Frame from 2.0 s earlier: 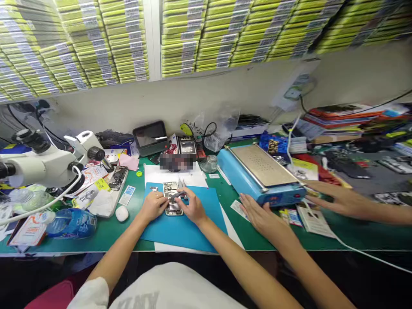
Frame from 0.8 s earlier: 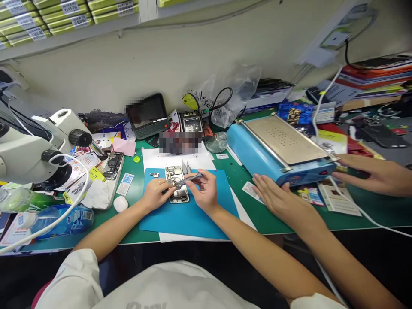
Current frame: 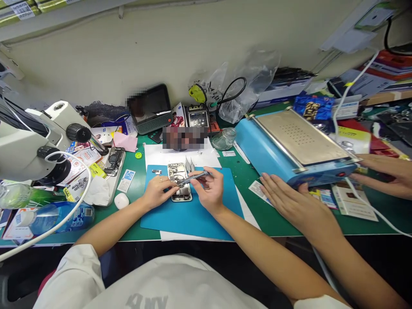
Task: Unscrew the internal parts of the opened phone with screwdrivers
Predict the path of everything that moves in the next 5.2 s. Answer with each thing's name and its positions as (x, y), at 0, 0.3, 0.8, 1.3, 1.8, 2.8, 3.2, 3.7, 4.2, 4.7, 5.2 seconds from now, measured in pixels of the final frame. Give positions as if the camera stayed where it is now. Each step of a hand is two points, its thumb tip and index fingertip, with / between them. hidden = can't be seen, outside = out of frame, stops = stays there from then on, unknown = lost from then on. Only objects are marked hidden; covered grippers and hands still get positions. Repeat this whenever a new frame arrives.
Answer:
left hand: (179, 187)/(177, 188) (179, 187)/(178, 187) (179, 188)/(178, 188) (179, 188)/(178, 188) (179, 189)/(178, 189) (180, 189)/(178, 187) (180, 188)/(178, 187) (180, 189)/(178, 187) (179, 188)/(177, 188) (180, 189)/(177, 188) (196, 234)/(195, 209)

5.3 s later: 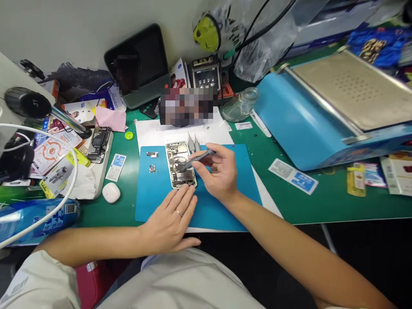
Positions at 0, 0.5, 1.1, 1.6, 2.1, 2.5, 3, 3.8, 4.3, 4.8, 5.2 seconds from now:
grey precision screwdriver with dark cap: (200, 157) (191, 163) (183, 165) (185, 166) (182, 168) (180, 171) (178, 171) (175, 176) (173, 179) stops
left hand: (202, 242)/(197, 199) (186, 235)/(189, 200) stops
right hand: (192, 165)/(204, 148) (188, 171)/(197, 154) (181, 171)/(185, 155) (181, 173)/(188, 157) (180, 176)/(185, 159) (178, 179)/(180, 165) (177, 179)/(177, 165) (177, 183)/(175, 171) (177, 183)/(171, 175) stops

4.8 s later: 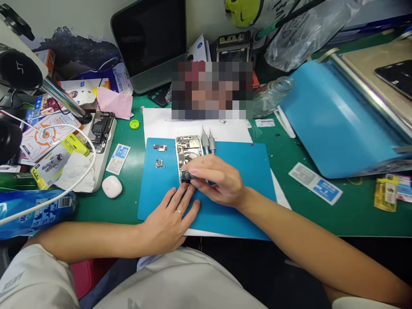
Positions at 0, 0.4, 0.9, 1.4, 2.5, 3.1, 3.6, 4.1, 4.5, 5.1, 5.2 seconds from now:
grey precision screwdriver with dark cap: (186, 176) (185, 178) (188, 177) (194, 177) (197, 177) (242, 135) (228, 137) (225, 139) (224, 135) stops
right hand: (193, 180)/(190, 173) (192, 181)/(187, 174) (192, 179)/(187, 174) (189, 178)/(189, 173) (190, 180)/(189, 171) (232, 137)/(229, 139) (215, 149)/(217, 153) (212, 150)/(207, 148) (209, 156)/(208, 156) (207, 154)/(210, 156) (208, 153)/(212, 155)

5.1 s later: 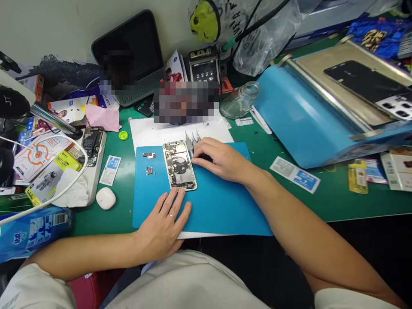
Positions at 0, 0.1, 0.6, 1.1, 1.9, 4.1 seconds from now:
silver precision screwdriver: (189, 145) (189, 145) (189, 144) (198, 144) (210, 144) (206, 137)
right hand: (192, 160)/(196, 161) (193, 159)/(197, 160) (195, 160)/(196, 162) (203, 146)/(203, 148) (235, 122)/(222, 141) (204, 138)/(209, 117)

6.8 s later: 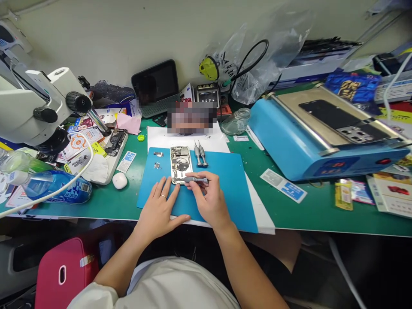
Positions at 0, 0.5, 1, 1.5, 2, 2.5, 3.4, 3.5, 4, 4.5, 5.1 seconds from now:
silver precision screwdriver: (196, 179) (195, 178) (199, 179) (207, 180) stops
right hand: (192, 183)/(194, 175) (191, 181)/(194, 174) (194, 182)/(199, 173) (204, 181)/(214, 169) stops

